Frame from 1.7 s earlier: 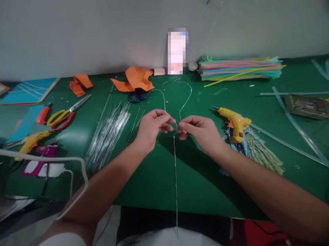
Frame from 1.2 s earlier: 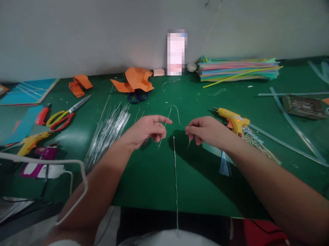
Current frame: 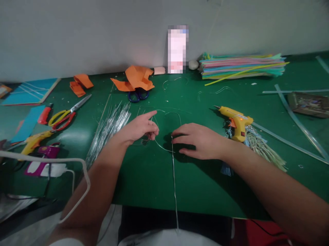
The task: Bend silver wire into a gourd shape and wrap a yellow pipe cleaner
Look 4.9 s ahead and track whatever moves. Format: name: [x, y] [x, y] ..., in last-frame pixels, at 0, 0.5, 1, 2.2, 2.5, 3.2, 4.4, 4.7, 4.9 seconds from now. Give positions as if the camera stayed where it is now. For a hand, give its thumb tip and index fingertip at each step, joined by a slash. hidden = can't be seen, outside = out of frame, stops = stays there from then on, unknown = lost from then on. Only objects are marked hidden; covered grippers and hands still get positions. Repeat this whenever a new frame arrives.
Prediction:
straight silver wire: hidden hidden hidden [175, 105] [170, 102] [161, 92] stops
left hand: [160, 130]/[157, 111] [158, 131]/[157, 118] [175, 163]/[171, 162] [165, 120]/[164, 107] [152, 105]/[154, 106] [147, 133]/[142, 133] [142, 143]/[142, 145] [143, 141]/[140, 143] [150, 125]/[146, 127]
right hand: [180, 151]/[172, 145] [179, 152]/[172, 148] [178, 153]/[171, 145] [183, 140]/[179, 114] [183, 134]/[183, 110] stops

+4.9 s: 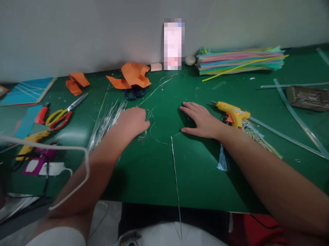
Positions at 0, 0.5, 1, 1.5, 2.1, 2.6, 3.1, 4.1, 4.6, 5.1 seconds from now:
gourd-shaped silver wire: [168, 123] [167, 123] [167, 122] [167, 122] [167, 123] [169, 116] stops
small wavy wire piece: [149, 120] [151, 116] [184, 81] [174, 82] [161, 84] stops
left hand: [146, 123]/[142, 124] [146, 120]/[145, 120] [176, 88]/[179, 84] [170, 100]/[169, 94] [162, 144]/[160, 110] [164, 137]/[163, 105] [163, 133]/[161, 103] [163, 136]/[162, 104] [162, 136]/[161, 105] unknown
right hand: [181, 132]/[179, 108] [181, 131]/[179, 108] [180, 131]/[180, 108] [181, 132]/[180, 108] [179, 135]/[179, 107] [178, 130]/[180, 102] [179, 134]/[176, 103] [173, 145]/[167, 140] [173, 151]/[166, 148] [173, 146]/[170, 142]

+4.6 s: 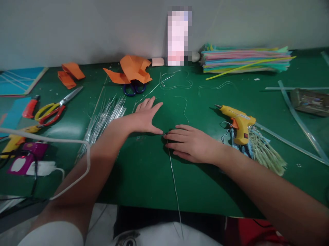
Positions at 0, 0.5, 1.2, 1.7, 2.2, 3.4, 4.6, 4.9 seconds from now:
right hand: [174, 152]/[166, 148] [175, 147]/[171, 142] [174, 141]/[176, 139] [176, 133]/[176, 134] [175, 132]/[174, 132] [175, 132]/[174, 133] [175, 130]/[174, 115] [174, 132]/[180, 104]

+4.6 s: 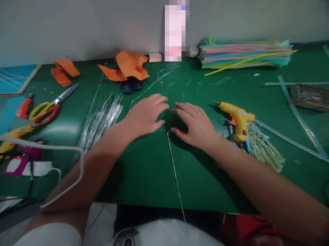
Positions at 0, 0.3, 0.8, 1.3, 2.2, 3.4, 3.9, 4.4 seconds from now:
left hand: [165, 122]/[169, 110] [161, 134]/[166, 97] [163, 132]/[165, 98] [162, 133]/[164, 99] [160, 132]/[165, 101] unknown
right hand: [173, 128]/[172, 112] [173, 130]/[178, 101] [172, 131]/[176, 106] stops

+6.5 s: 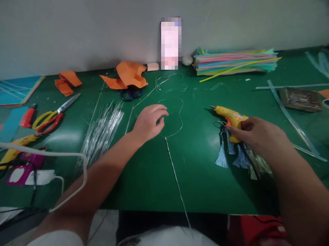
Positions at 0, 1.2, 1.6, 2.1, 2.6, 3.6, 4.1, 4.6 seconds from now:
yellow hot glue gun: [231, 120] [238, 90] [216, 106] [209, 130] [203, 136] [196, 139] stops
left hand: [163, 118]/[169, 117] [159, 122]/[161, 124] [160, 134]/[164, 133] [162, 136]/[162, 139] [158, 133]/[159, 137] stops
right hand: [226, 127]/[241, 130] [224, 112]/[225, 101] [201, 125]/[205, 118] [194, 132]/[195, 141] [191, 138]/[196, 151] [185, 142]/[197, 154] stops

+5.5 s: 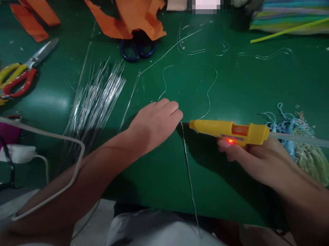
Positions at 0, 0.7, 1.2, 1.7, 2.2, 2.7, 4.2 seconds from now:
yellow hot glue gun: [231, 133] [231, 133] [233, 132] [241, 127] [256, 122] [243, 131] [237, 135]
right hand: [218, 140]/[223, 153] [218, 140]/[227, 156] [218, 139]/[224, 152] [226, 133]/[222, 145] [247, 120]/[224, 136] [228, 134]/[223, 151] [224, 142]/[224, 159]

